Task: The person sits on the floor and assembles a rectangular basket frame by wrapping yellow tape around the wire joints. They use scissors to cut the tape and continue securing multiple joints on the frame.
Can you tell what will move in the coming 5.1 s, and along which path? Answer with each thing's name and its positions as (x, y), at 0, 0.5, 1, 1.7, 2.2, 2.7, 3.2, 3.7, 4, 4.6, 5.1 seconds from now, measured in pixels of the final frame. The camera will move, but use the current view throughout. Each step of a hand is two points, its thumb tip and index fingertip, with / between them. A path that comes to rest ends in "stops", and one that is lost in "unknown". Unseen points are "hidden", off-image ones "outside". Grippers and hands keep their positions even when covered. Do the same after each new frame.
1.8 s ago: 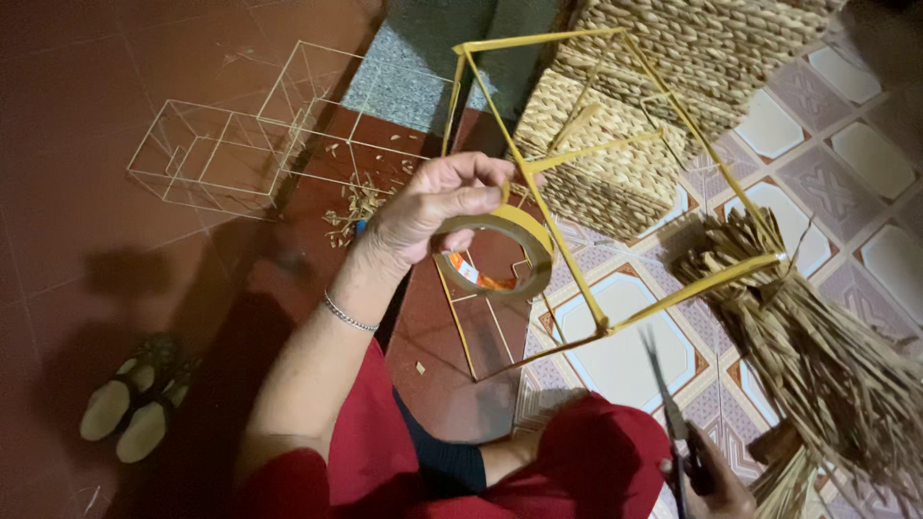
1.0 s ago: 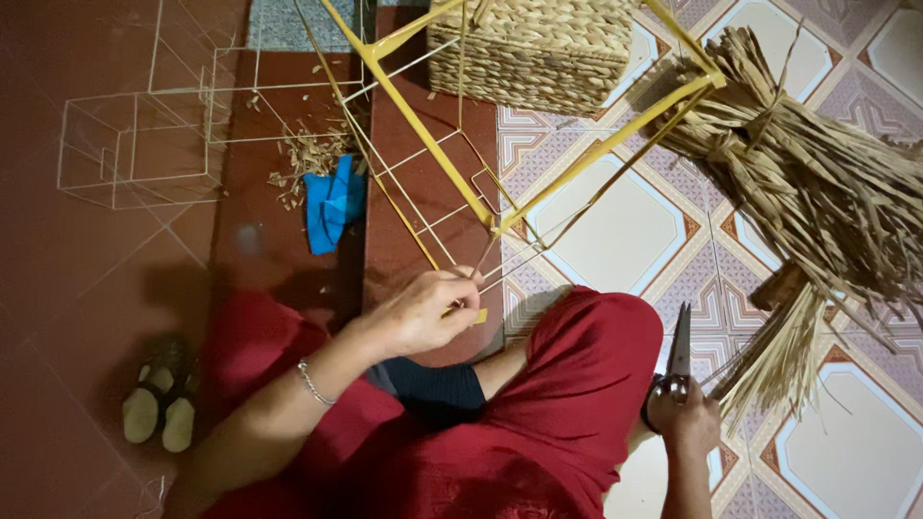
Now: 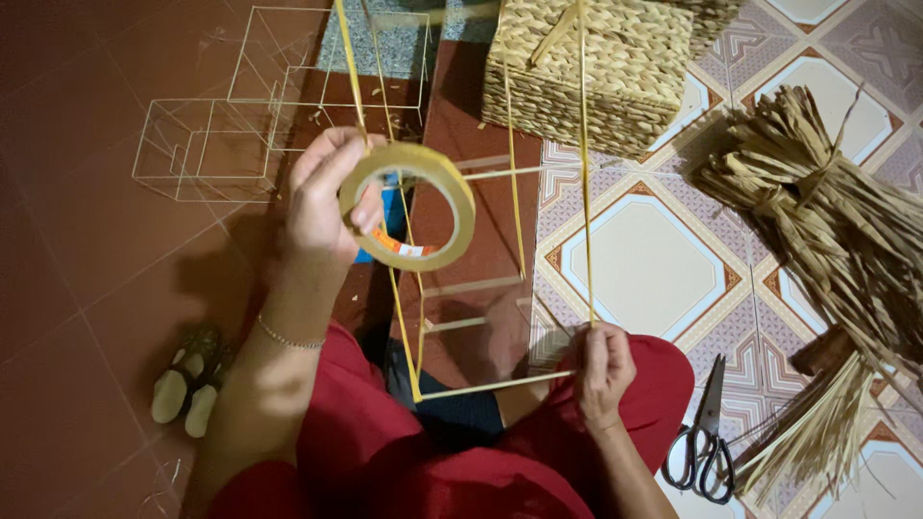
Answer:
yellow-taped wire basket frame: (469, 166) (443, 175) (429, 154) (444, 180) (444, 180) (450, 172) (444, 170) (442, 171) (451, 169) (436, 173) (441, 171)
roll of yellow tape: (408, 206) (381, 195) (345, 194) (510, 385) (515, 383) (507, 364) (510, 355) (508, 359) (442, 376) (362, 367) (309, 358)
left hand: (350, 140)/(365, 144) (322, 136)/(341, 139) (274, 134)/(282, 130) (514, 390)/(522, 374) (514, 430)/(523, 347) (503, 408)/(510, 346) (507, 401)/(514, 342) (501, 397)/(510, 345) (446, 400)/(447, 358) (406, 356)/(363, 354) (384, 349)/(399, 335)
right hand: (597, 333)/(585, 333) (604, 304)/(586, 308) (584, 252)/(563, 258) (554, 392)/(555, 369) (570, 353)/(577, 357) (585, 309)/(588, 318) (581, 302)/(588, 306) (592, 290)/(620, 276) (594, 293)/(619, 284) (589, 289)/(612, 292) (578, 300)/(573, 297)

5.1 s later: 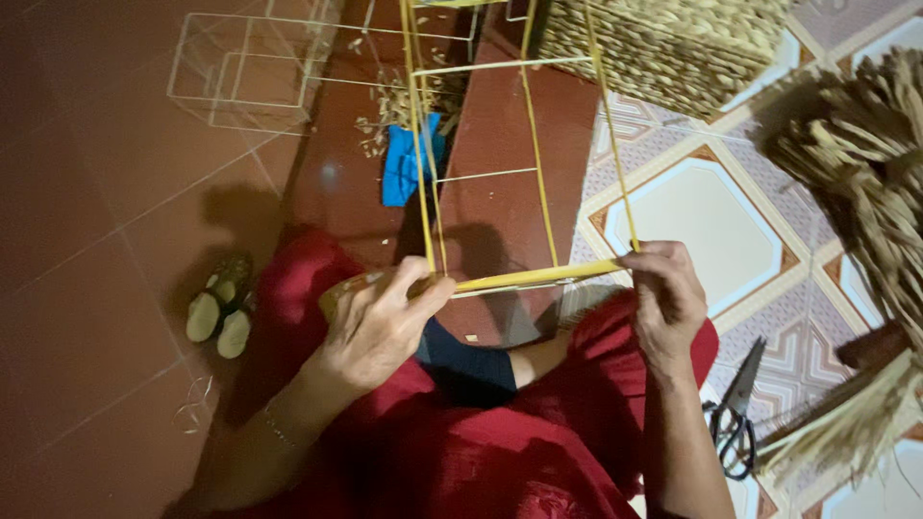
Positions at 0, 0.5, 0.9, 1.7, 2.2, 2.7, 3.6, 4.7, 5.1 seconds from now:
yellow-taped wire basket frame: (505, 108) (505, 111) (517, 112) (534, 106) (532, 111) (536, 105) (537, 112) (525, 121) (525, 122)
roll of yellow tape: (353, 296) (362, 283) (435, 286) (466, 279) (480, 278) (478, 278) (499, 304) (501, 314) (500, 314)
black scissors: (734, 412) (734, 412) (734, 412) (734, 412) (734, 412) (734, 412) (731, 412) (621, 418) (607, 397)
left hand: (428, 294)/(446, 282) (443, 290)/(443, 286) (518, 303)/(519, 291) (547, 309)/(538, 300) (560, 314)/(545, 304) (562, 304)/(551, 299) (513, 311)/(503, 278) (517, 320)/(514, 308) (517, 322)/(515, 310)
right hand: (632, 266)/(629, 261) (620, 261)/(629, 254) (684, 252)/(714, 241) (656, 244)/(648, 244) (604, 271)/(585, 275) (717, 218)/(695, 215) (703, 416)/(729, 421) (671, 463)/(614, 399) (610, 418)/(599, 372)

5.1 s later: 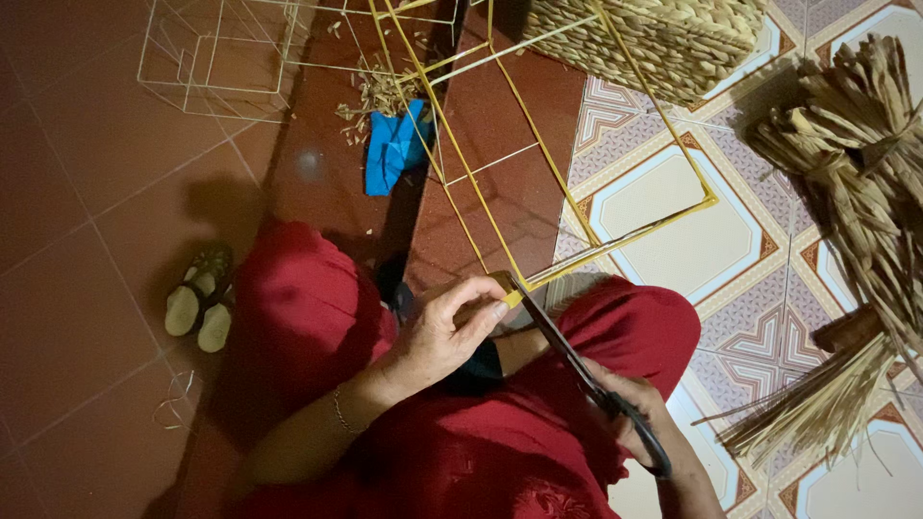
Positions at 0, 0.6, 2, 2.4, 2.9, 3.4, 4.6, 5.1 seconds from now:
roll of yellow tape: (483, 300) (481, 308) (498, 313) (467, 294) (475, 286) (445, 234) (389, 98) (391, 94)
black scissors: (591, 382) (578, 382) (700, 421) (701, 418) (701, 418) (701, 418) hidden hidden
left hand: (501, 308)/(499, 296) (499, 313)/(497, 309) (515, 313)/(506, 306) (479, 290)/(477, 283) (485, 291)/(486, 283) (425, 274)/(433, 227) (435, 88)/(407, 88) (437, 86)/(429, 83)
right hand: (595, 404)/(583, 359) (583, 415)/(582, 365) (736, 362)/(746, 358) (537, 302)/(537, 278) (502, 294)/(506, 289) (537, 174)/(549, 182) outside/(607, 13) (605, 3)/(608, 14)

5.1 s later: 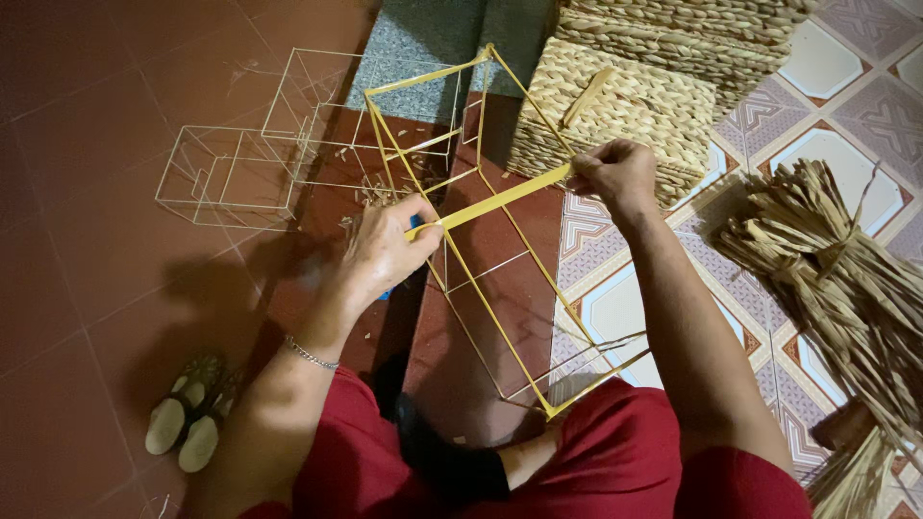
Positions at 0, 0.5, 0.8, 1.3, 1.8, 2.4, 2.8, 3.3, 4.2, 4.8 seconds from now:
yellow-taped wire basket frame: (505, 231) (504, 230) (504, 231) (507, 234) (509, 231) (511, 231) (514, 231) (515, 233) (520, 241) (481, 284)
roll of yellow tape: (399, 235) (399, 234) hidden hidden hidden hidden hidden (408, 266) (451, 205) (541, 221)
left hand: (440, 228)/(432, 224) (436, 215)/(435, 213) (440, 222)/(444, 222) (451, 222)/(442, 224) (446, 224)/(446, 224) (460, 219)/(448, 228) (471, 222)/(451, 229) (432, 222)/(427, 185) (412, 206)/(435, 193) (527, 210)/(536, 177)
right hand: (577, 153)/(580, 161) (576, 150)/(597, 143) (575, 148)/(590, 144) (572, 166)/(565, 161) (580, 183)/(566, 174) (503, 210)/(492, 212) (565, 180)/(571, 175) (465, 240)/(460, 221) (522, 179)/(518, 180) (579, 225)/(579, 232)

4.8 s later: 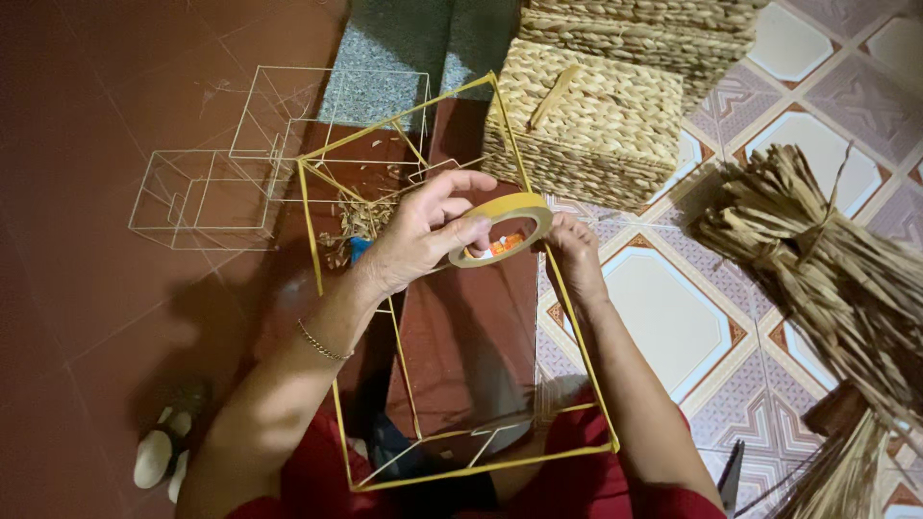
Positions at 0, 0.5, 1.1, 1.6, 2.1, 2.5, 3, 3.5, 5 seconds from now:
yellow-taped wire basket frame: (454, 296) (462, 282) (457, 286) (458, 281) (456, 280) (452, 283) (455, 284) (485, 282) (485, 282)
roll of yellow tape: (500, 231) (519, 214) (435, 262) (343, 284) (311, 305) (296, 309) (281, 310) (319, 317) (332, 333)
left hand: (484, 221)/(493, 185) (507, 201)/(515, 183) (454, 232)/(451, 229) (357, 267)/(352, 273) (358, 291)/(318, 293) (354, 287)/(336, 269) (368, 289)/(354, 291) (404, 295)/(390, 302) (405, 306)/(399, 309)
right hand: (548, 228)/(549, 235) (541, 205)/(527, 201) (530, 221)/(530, 211) (541, 219)/(550, 210) (542, 222)/(552, 215) (534, 224)/(540, 208) (531, 235)/(528, 235) (571, 219)/(571, 221) (558, 232)/(564, 224)

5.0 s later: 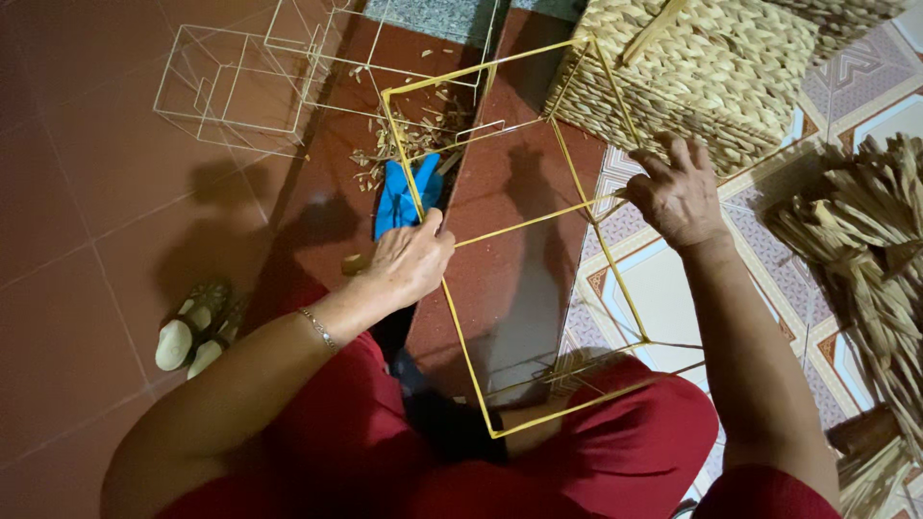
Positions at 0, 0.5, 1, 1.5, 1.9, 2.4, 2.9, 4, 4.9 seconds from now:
yellow-taped wire basket frame: (534, 238) (544, 241) (533, 240) (533, 242) (536, 242) (464, 241) (533, 230) stops
roll of yellow tape: (363, 265) (377, 263) (408, 269) (399, 291) (397, 248) (487, 205) (607, 180) (397, 202) hidden
left hand: (443, 250)/(436, 251) (461, 248)/(452, 238) (426, 249)/(426, 250) (434, 252)/(429, 258) (404, 228)/(398, 258) (442, 221)/(469, 209) (625, 149)/(610, 185) (449, 199)/(405, 175) (473, 194)/(447, 186)
right hand: (625, 196)/(634, 188) (513, 235)/(511, 219) (453, 248)/(456, 245) (439, 256)/(445, 248) (438, 218)/(450, 220) (554, 164)/(546, 168) (636, 163)/(618, 158) (628, 170)/(637, 168) (621, 186)/(622, 185)

